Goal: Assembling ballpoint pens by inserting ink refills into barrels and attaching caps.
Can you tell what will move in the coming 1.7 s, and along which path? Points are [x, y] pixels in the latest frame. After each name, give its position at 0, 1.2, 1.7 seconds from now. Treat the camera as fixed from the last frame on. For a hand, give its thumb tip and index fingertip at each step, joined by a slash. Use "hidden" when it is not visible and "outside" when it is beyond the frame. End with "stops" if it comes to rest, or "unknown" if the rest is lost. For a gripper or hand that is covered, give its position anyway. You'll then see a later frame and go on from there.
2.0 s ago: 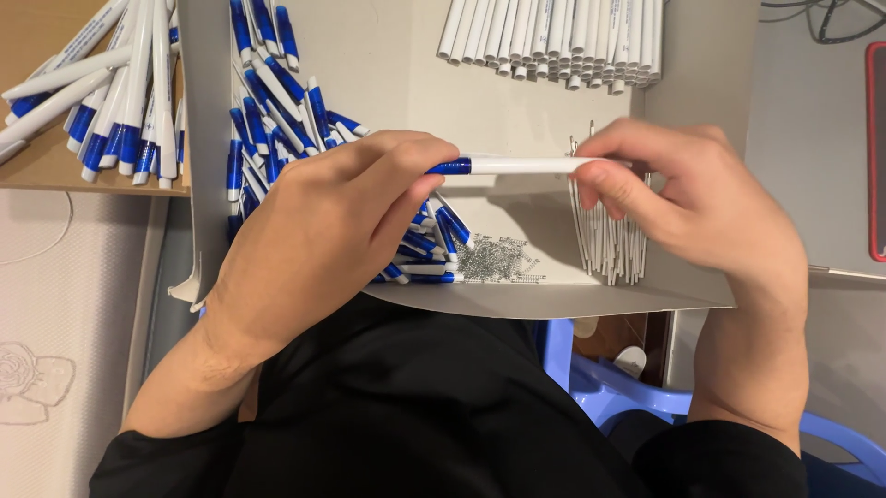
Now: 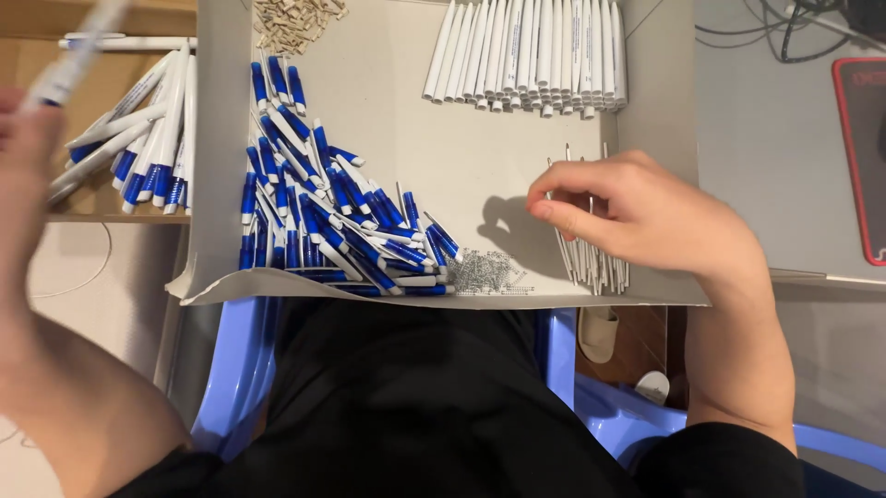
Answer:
white ballpoint pen with blue cap: [76, 58] [114, 104] [114, 104]
left hand: [44, 110]/[32, 107] [181, 88]/[172, 74] [491, 154]/[491, 162]
right hand: [538, 211]/[535, 224] [557, 230]/[592, 243] [557, 230]/[598, 247]

